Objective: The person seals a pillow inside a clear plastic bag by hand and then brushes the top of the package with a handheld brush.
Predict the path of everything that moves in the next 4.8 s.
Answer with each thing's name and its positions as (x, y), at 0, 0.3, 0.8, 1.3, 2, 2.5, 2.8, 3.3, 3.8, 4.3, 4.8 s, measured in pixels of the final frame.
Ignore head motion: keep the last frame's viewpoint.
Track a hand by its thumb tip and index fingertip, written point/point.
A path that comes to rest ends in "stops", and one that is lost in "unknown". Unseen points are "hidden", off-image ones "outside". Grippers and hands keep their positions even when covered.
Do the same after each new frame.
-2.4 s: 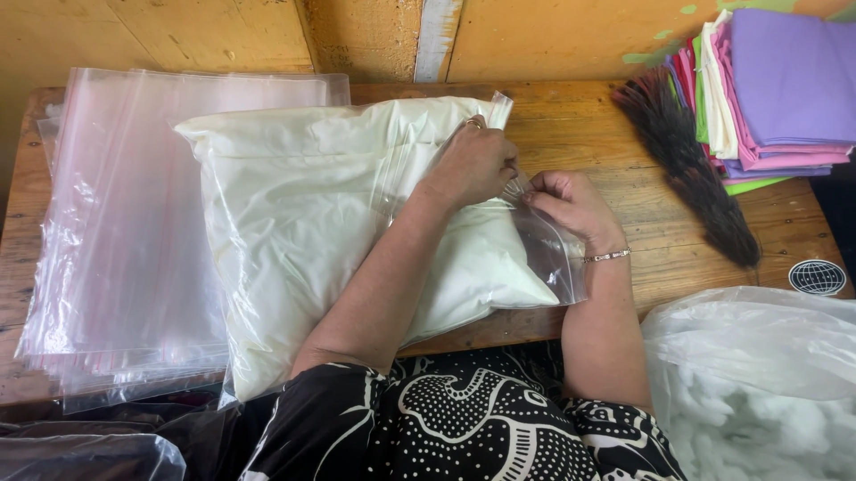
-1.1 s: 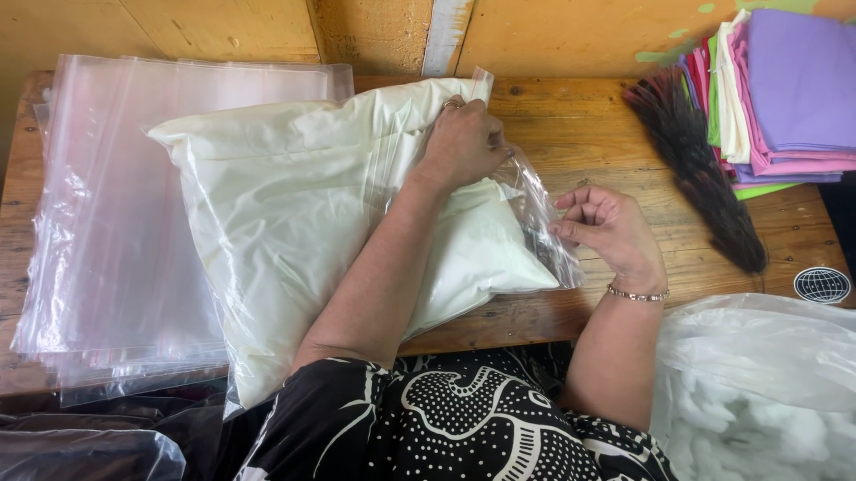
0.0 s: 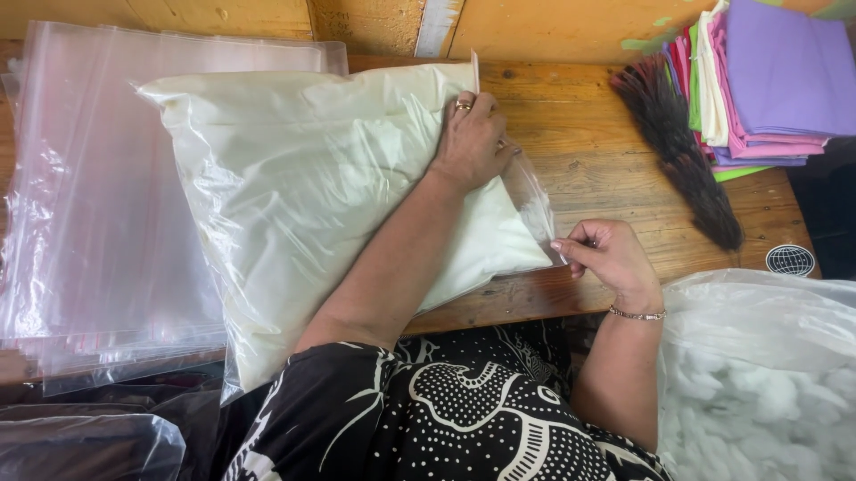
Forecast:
left hand: (512, 151)/(497, 140) (512, 156)/(498, 140) (518, 156)/(503, 135) (513, 152)/(507, 140) (506, 148)/(504, 144) (507, 144)/(503, 145) (510, 148)/(507, 148) (513, 150)/(506, 153) stops
right hand: (557, 247)/(566, 255) (551, 252)/(558, 257) (517, 201)/(542, 162) (453, 242)/(490, 192) (522, 203)/(522, 183) (520, 165)/(519, 165) (518, 169)/(514, 172) (518, 178)/(519, 179) (518, 172)/(518, 171) (515, 170)/(516, 169) (513, 164)/(514, 161)

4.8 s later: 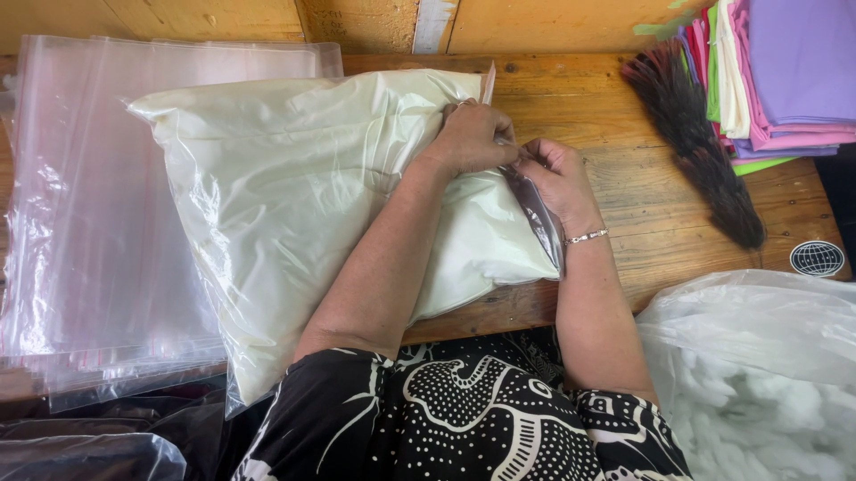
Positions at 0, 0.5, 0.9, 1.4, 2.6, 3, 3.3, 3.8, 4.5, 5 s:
left hand: (518, 153)/(510, 151) (517, 150)/(508, 148) (515, 153)/(508, 155) (510, 159)/(505, 159) (508, 159)/(506, 161) (513, 158)/(508, 163) (502, 146)/(499, 151) (501, 146)/(499, 151) (505, 143)/(500, 148) (509, 148)/(504, 153)
right hand: (512, 161)/(513, 158) (508, 162)/(513, 157) (514, 165)/(518, 161) (518, 174)/(521, 173) (517, 184)/(524, 187) (514, 182)/(517, 178) (517, 185)/(527, 195) (517, 194)/(522, 198) (528, 206)/(532, 215) (547, 215)/(551, 230)

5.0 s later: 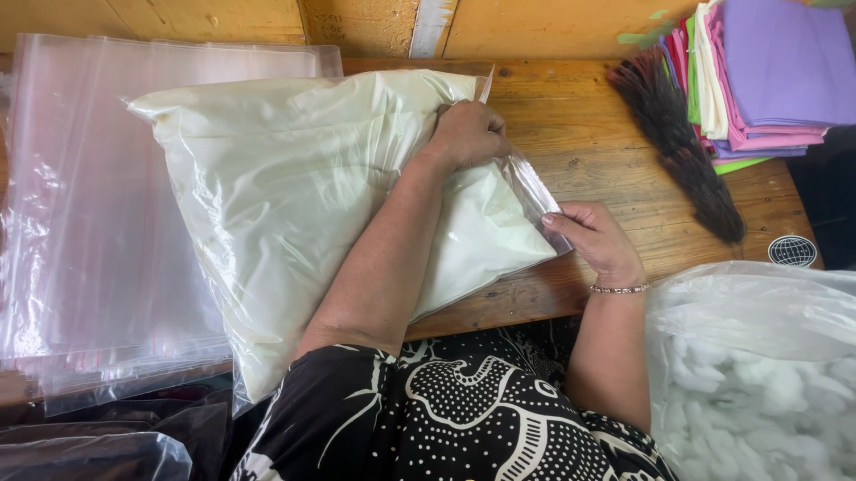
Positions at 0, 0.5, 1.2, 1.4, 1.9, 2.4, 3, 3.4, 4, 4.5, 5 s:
left hand: (503, 153)/(498, 158) (502, 149)/(495, 154) (503, 149)/(502, 154) (517, 157)/(516, 153) (507, 151)/(510, 146) (501, 130)/(492, 142) (500, 120)/(489, 134) (513, 135)/(504, 140) (501, 129)/(495, 138) stops
right hand: (541, 217)/(545, 232) (550, 230)/(560, 250) (563, 231)/(567, 253) (560, 208)/(553, 220) (519, 162)/(526, 165) (529, 212)/(544, 227) (561, 262)/(583, 288) (570, 207)/(570, 197) (521, 182)/(549, 207) (558, 266)/(595, 286) (507, 171)/(518, 160)

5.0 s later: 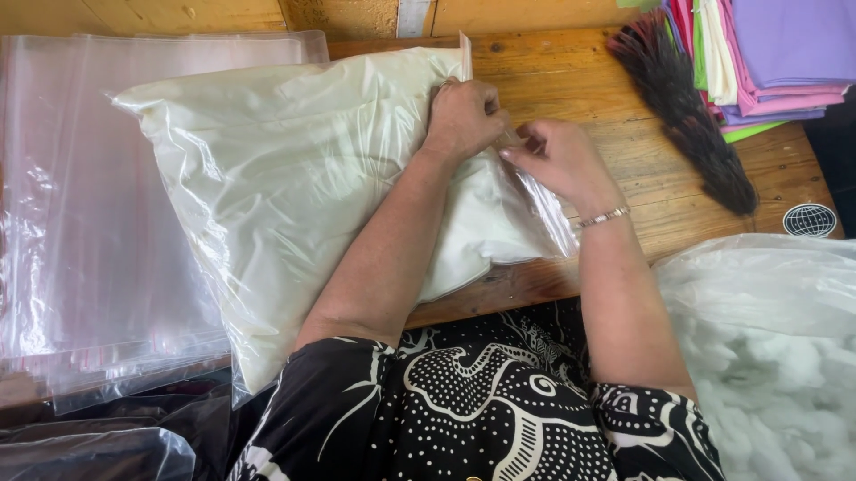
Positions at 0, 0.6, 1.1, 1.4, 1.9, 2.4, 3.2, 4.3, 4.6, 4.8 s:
white pillow in clear plastic bag: (337, 195) (335, 193) (342, 195) (342, 194) (336, 198) (360, 195) (360, 197) (349, 200) stops
left hand: (495, 114)/(490, 123) (490, 113)/(487, 124) (513, 123)/(515, 104) (491, 98)/(493, 79) (505, 127)/(484, 94) (529, 164)/(507, 88) (506, 169)/(490, 85) (489, 77)/(484, 51) (527, 41)/(526, 16) (564, 30)/(570, 10)
right hand: (501, 157)/(513, 145) (537, 199)/(557, 218) (551, 232)/(558, 221) (534, 194)/(527, 199) (520, 202)/(514, 190) (547, 216)/(542, 217) (499, 112)/(498, 99) (472, 144)/(485, 104) (475, 148)/(487, 105) (495, 131)/(507, 107)

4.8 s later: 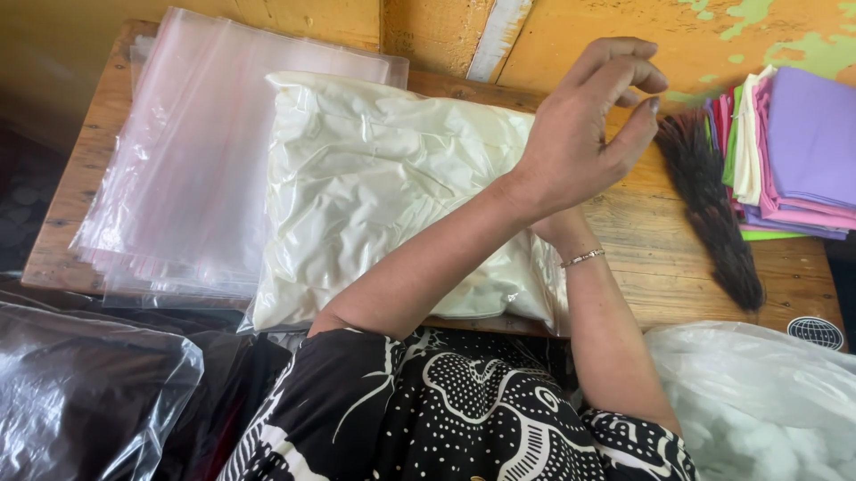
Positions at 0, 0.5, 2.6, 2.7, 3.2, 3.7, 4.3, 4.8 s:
white pillow in clear plastic bag: (408, 203) (541, 180) (541, 180) (541, 180) (541, 180) (551, 176) (565, 178) (568, 180)
dark feather brush: (709, 207) (709, 207) (572, 109) (572, 110) (569, 132) (655, 151) (621, 134) (667, 160)
left hand: (650, 108)/(659, 94) (528, 130)/(532, 93) (404, 328)/(373, 358) (396, 314)/(374, 329) (399, 256)/(415, 222) (539, 186)/(527, 143) (535, 152)/(517, 119) (551, 173)/(531, 135)
right hand: (555, 182)/(571, 164) (643, 156)/(654, 147) (586, 171)/(594, 171) (588, 177)/(599, 171) (574, 189)/(587, 162) (637, 200)/(650, 194) (625, 190)/(631, 190) (648, 216)/(659, 213)

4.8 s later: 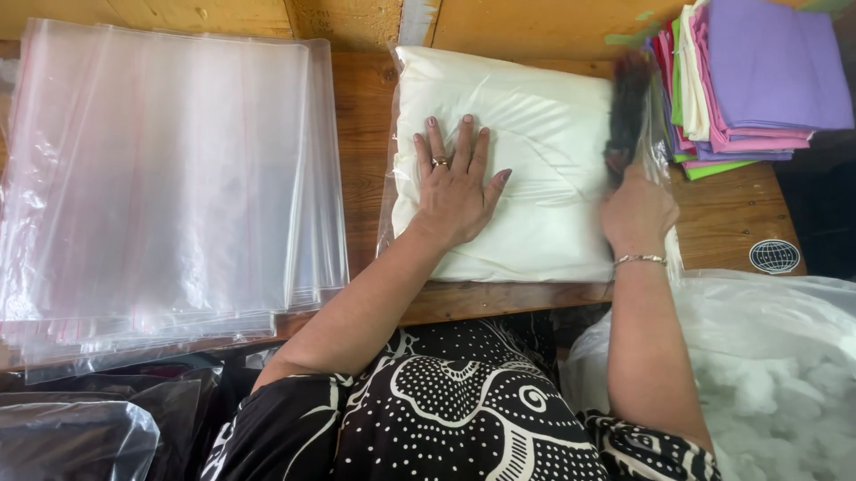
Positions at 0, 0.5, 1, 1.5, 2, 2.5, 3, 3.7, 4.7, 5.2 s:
white pillow in clear plastic bag: (528, 171) (529, 167) (530, 173) (530, 168) (529, 168) (533, 173) (511, 168) (605, 80) (511, 144) (515, 147)
dark feather brush: (623, 140) (527, 135) (466, 144) (633, 150) (647, 142) (560, 116) (625, 110) (752, 197) (604, 114) (520, 106)
left hand: (510, 170)/(483, 129) (494, 154)/(476, 117) (457, 144)/(452, 101) (488, 147)/(472, 109) (495, 150)/(468, 110) (502, 167)/(463, 123) (458, 138)/(402, 115) (443, 128)/(449, 128) (475, 180)/(453, 130) (488, 187)/(464, 127)
right hand: (611, 190)/(621, 184) (542, 204)/(545, 193) (484, 217)/(486, 211) (602, 189)/(612, 188) (627, 186)/(635, 185) (574, 178)/(581, 171) (618, 134)/(653, 130) (835, 131)/(837, 113) (605, 150)/(607, 146) (535, 145)/(533, 142)

